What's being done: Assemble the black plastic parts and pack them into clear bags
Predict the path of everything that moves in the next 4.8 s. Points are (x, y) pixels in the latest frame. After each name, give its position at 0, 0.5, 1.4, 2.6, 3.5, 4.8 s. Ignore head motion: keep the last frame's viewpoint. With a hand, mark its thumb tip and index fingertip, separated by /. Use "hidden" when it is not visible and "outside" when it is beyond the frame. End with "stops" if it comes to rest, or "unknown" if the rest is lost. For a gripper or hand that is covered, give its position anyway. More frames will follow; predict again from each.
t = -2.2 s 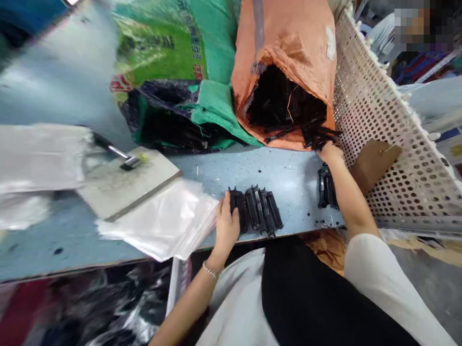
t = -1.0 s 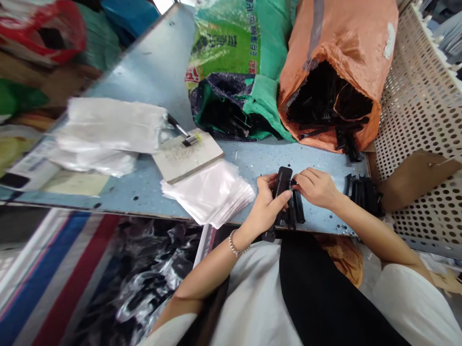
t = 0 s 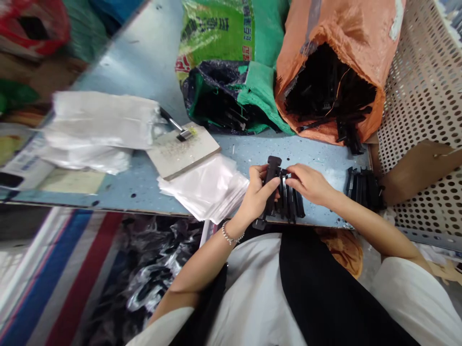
black plastic clamp: (271, 187) (267, 190) (250, 194) (263, 188) (243, 189) (263, 173)
left hand: (282, 178)/(272, 171) (275, 186)/(266, 178) (255, 187)/(248, 178) (270, 182)/(260, 174) (250, 176)/(244, 173) (276, 170)/(290, 173)
right hand: (283, 173)/(287, 183) (273, 180)/(283, 193) (260, 172)/(267, 193) (274, 171)/(275, 186) (276, 203)/(278, 201) (298, 155)/(295, 145)

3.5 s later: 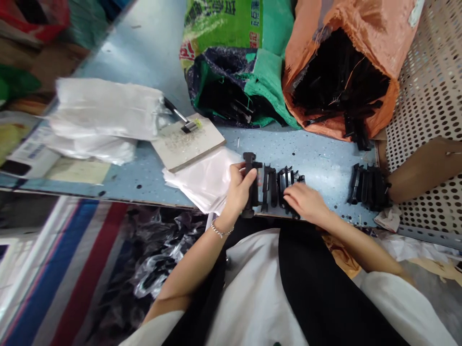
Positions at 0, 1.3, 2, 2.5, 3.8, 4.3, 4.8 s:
black plastic clamp: (250, 183) (271, 167) (271, 167) (271, 167) hidden hidden hidden
black plastic clamp: hidden (285, 176) (267, 174) (260, 186) (234, 190) (219, 183) (78, 307)
pair of black plastic clamps: hidden hidden hidden hidden (278, 186) (278, 186) (283, 176)
clear plastic bag: hidden hidden hidden hidden (215, 187) (218, 181) (59, 314)
left hand: (257, 169)/(250, 166) (285, 164)/(297, 168) (274, 166)/(274, 171) (263, 172)/(260, 175) (204, 175)/(207, 174) (230, 218)/(235, 197) (119, 275)/(114, 285)
right hand: (281, 198)/(283, 196) (307, 149)/(304, 139) (274, 193)/(279, 194) (323, 146)/(319, 139) (249, 195)/(242, 204) (225, 208)/(226, 204) (274, 193)/(273, 175)

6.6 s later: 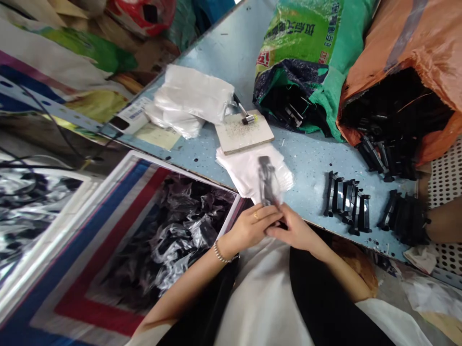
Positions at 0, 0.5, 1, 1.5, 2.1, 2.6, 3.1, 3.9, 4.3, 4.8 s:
pair of black plastic clamps: (334, 195) (331, 179) (320, 183) (275, 184) (278, 180) (267, 178) hidden hidden hidden hidden
pair of black plastic clamps: (349, 200) (349, 200) (349, 200) (349, 200) (349, 200) (349, 200) (329, 181) (313, 195) (318, 192) (273, 183)
left hand: (273, 224)/(285, 213) (164, 234)/(144, 246) (264, 177)/(267, 181) (259, 171)/(253, 168) (252, 172)/(264, 161) (263, 212)/(273, 202) unknown
right hand: (266, 230)/(263, 208) (316, 194)/(320, 179) (324, 196)/(333, 183) (289, 193)/(274, 201) (292, 184)/(273, 195) (284, 222)/(277, 204) (323, 190)/(330, 180) (299, 201)/(307, 196) (317, 205)/(316, 200) (280, 186)/(268, 192)

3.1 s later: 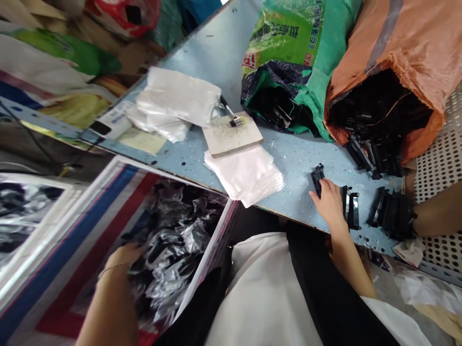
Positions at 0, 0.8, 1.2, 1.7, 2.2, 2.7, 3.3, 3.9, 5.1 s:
pair of black plastic clamps: (318, 181) (301, 195) (306, 192) (259, 184) (254, 182) hidden hidden hidden hidden
pair of black plastic clamps: (352, 210) (352, 210) (352, 210) (352, 210) (352, 210) (349, 207) (293, 190) (264, 182) hidden
right hand: (314, 190)/(320, 179) (289, 202)/(297, 196) (306, 204)/(307, 199) (270, 187)/(257, 193) (272, 219)/(264, 200) (342, 220)/(358, 215) (296, 204)/(291, 204) (278, 186)/(266, 193) (354, 147)/(347, 156)

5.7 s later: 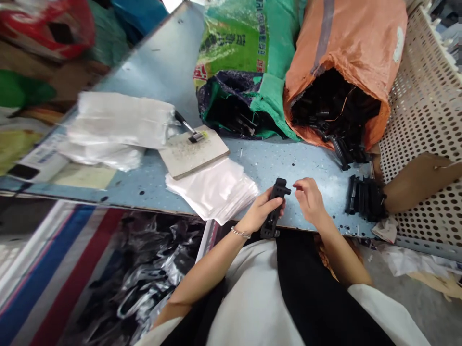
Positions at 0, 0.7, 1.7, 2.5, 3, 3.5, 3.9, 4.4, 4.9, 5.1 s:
black plastic clamp: (274, 207) (286, 172) (279, 180) (268, 181) (265, 189) (283, 189) (292, 191) stops
black plastic clamp: (340, 152) (340, 152) (340, 152) (340, 152) (340, 152) (340, 152) (332, 158) (290, 177) (269, 175) (271, 188)
left hand: (283, 198)/(282, 195) (287, 183)/(283, 180) (285, 193)/(274, 173) unknown
right hand: (296, 189)/(293, 192) (275, 220)/(277, 226) (279, 204)/(283, 224) (275, 208)/(279, 224) (275, 209)/(279, 223) (300, 178)/(301, 183) (321, 161)/(324, 157) (295, 172)/(294, 178) (288, 186)/(288, 190) (350, 144)/(357, 139)

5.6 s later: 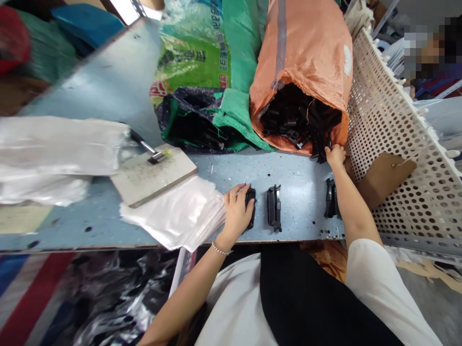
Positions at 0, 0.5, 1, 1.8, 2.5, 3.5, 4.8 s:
black plastic clamp: (323, 149) (258, 193) (238, 198) (251, 217) (234, 199) (260, 206) hidden
black plastic clamp: hidden (325, 154) (325, 154) (325, 154) (325, 154) (295, 171) (236, 191)
left hand: (250, 199)/(249, 186) (266, 191)/(266, 187) (247, 186)/(242, 188) (258, 195)/(258, 208) (242, 185)/(243, 191) (266, 201)/(260, 178) (244, 191)/(237, 172)
right hand: (328, 147)/(332, 147) (280, 191)/(275, 196) (246, 209)/(254, 213) (247, 248)/(260, 236) (245, 234)/(254, 227) (296, 184)/(287, 182) (248, 216)/(256, 222)

